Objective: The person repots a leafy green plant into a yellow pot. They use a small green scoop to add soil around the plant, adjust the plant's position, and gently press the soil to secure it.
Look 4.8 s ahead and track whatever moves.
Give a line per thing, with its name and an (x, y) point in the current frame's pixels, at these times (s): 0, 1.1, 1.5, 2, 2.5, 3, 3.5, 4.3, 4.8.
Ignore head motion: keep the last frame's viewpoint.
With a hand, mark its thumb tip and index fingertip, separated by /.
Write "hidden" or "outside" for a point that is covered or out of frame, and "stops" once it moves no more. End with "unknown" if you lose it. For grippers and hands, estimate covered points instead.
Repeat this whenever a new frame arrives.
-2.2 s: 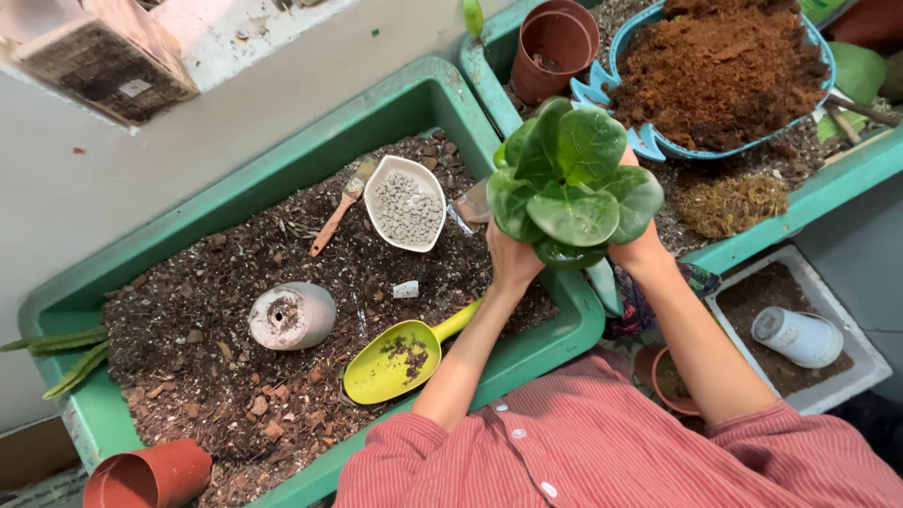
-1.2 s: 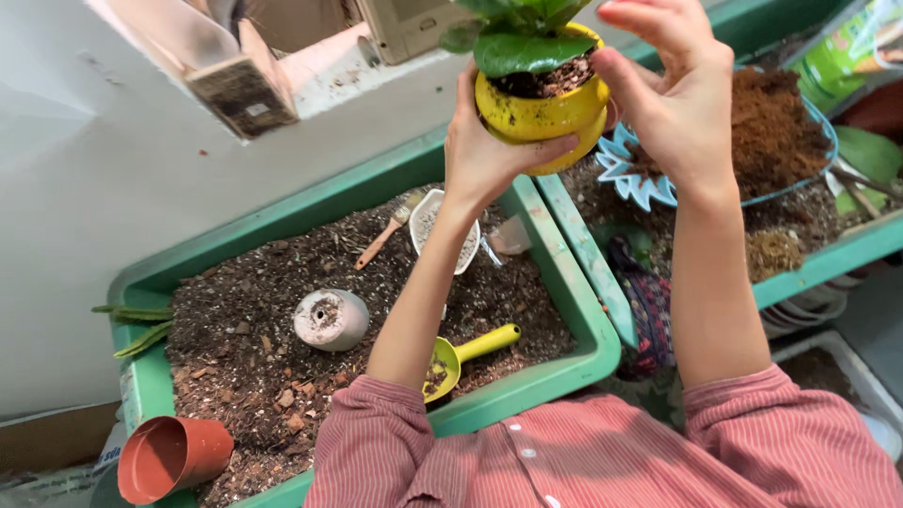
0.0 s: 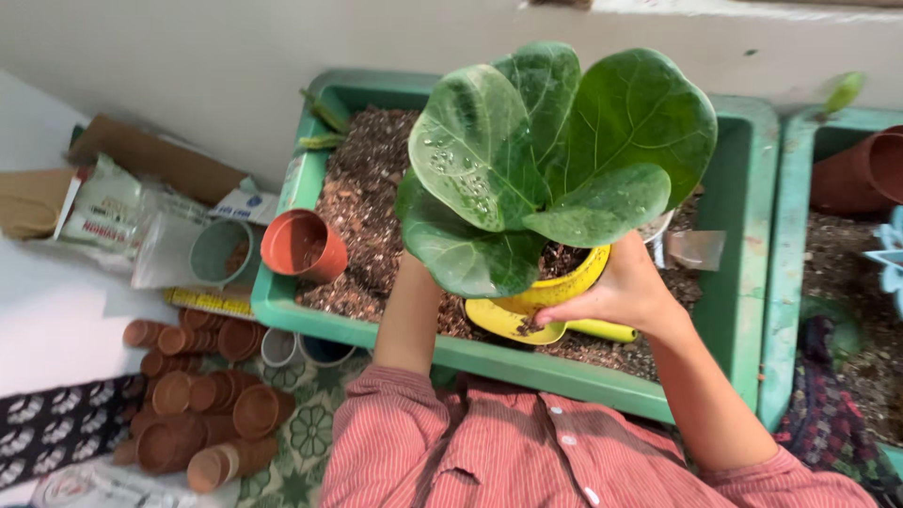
yellow pot with leafy green plant: (547, 219) (479, 203) (484, 199) stops
small lime-green scoop: (536, 325) (536, 325) (536, 325) (542, 336) (650, 350) (679, 369) (643, 353) (590, 319) (531, 302)
scissors with blue and yellow handles: hidden hidden hidden hidden (519, 314) (499, 311) (512, 299) (384, 296) (387, 298)
left hand: (503, 213)/(506, 163) (443, 238)/(444, 203) (402, 233)/(403, 211) (423, 242)/(426, 212) (505, 309)/(492, 311) (500, 344)/(497, 341) (485, 295)/(475, 311) (321, 312)/(336, 337) (330, 317)/(319, 337)
right hand: (540, 320)/(556, 211) (481, 248)/(479, 203) (513, 276)/(514, 208) (567, 342)/(577, 333) (668, 351)/(690, 353) (702, 374)/(721, 383) (657, 366)/(682, 361) (605, 333)/(622, 325) (539, 310)/(554, 303)

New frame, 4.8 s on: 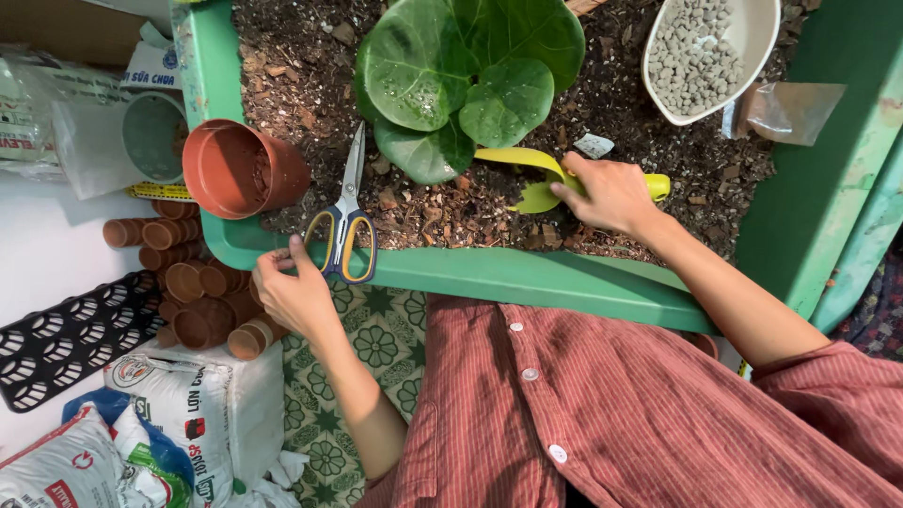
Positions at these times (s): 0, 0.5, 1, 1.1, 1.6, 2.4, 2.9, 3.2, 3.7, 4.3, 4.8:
small lime-green scoop: (543, 178) (639, 190) (689, 183) (696, 179) (689, 142) (665, 150) (609, 217) (620, 215) (626, 228) (553, 198) (487, 189)
left hand: (292, 237)/(287, 260) (482, 196)/(453, 176) (440, 108)/(447, 85) (427, 98)/(434, 76) (420, 97)/(433, 76) (466, 108)/(456, 84) (510, 176)/(485, 125) (523, 165)/(491, 116) (578, 146)/(539, 92) (304, 164)/(301, 134) (269, 112)/(290, 84)
right hand: (554, 188)/(573, 174) (661, 200)/(676, 201) (732, 180)/(733, 193) (740, 173)/(737, 190) (719, 123)/(734, 172) (722, 133)/(741, 181) (647, 210)/(650, 218) (653, 208)/(658, 217) (658, 217)/(661, 223) (583, 194)/(588, 174) (447, 159)/(489, 69)

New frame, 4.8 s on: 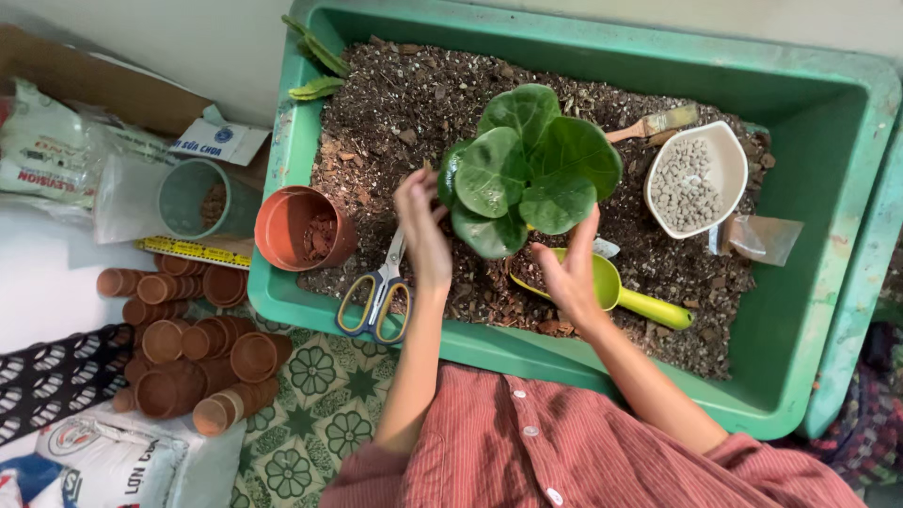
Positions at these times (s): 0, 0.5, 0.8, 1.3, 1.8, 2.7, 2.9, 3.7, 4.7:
yellow pot with leafy green plant: (526, 181) (543, 174) (533, 147) (528, 146) (559, 4) outside outside outside outside
left hand: (415, 191)/(426, 174) (482, 223)/(486, 213) (484, 217)/(481, 203) (483, 199)/(466, 129) (509, 145)/(459, 54) outside outside outside outside
right hand: (540, 246)/(583, 187) (532, 158)/(545, 107) (535, 85)/(535, 53) (528, 154)/(529, 144) outside outside outside unknown

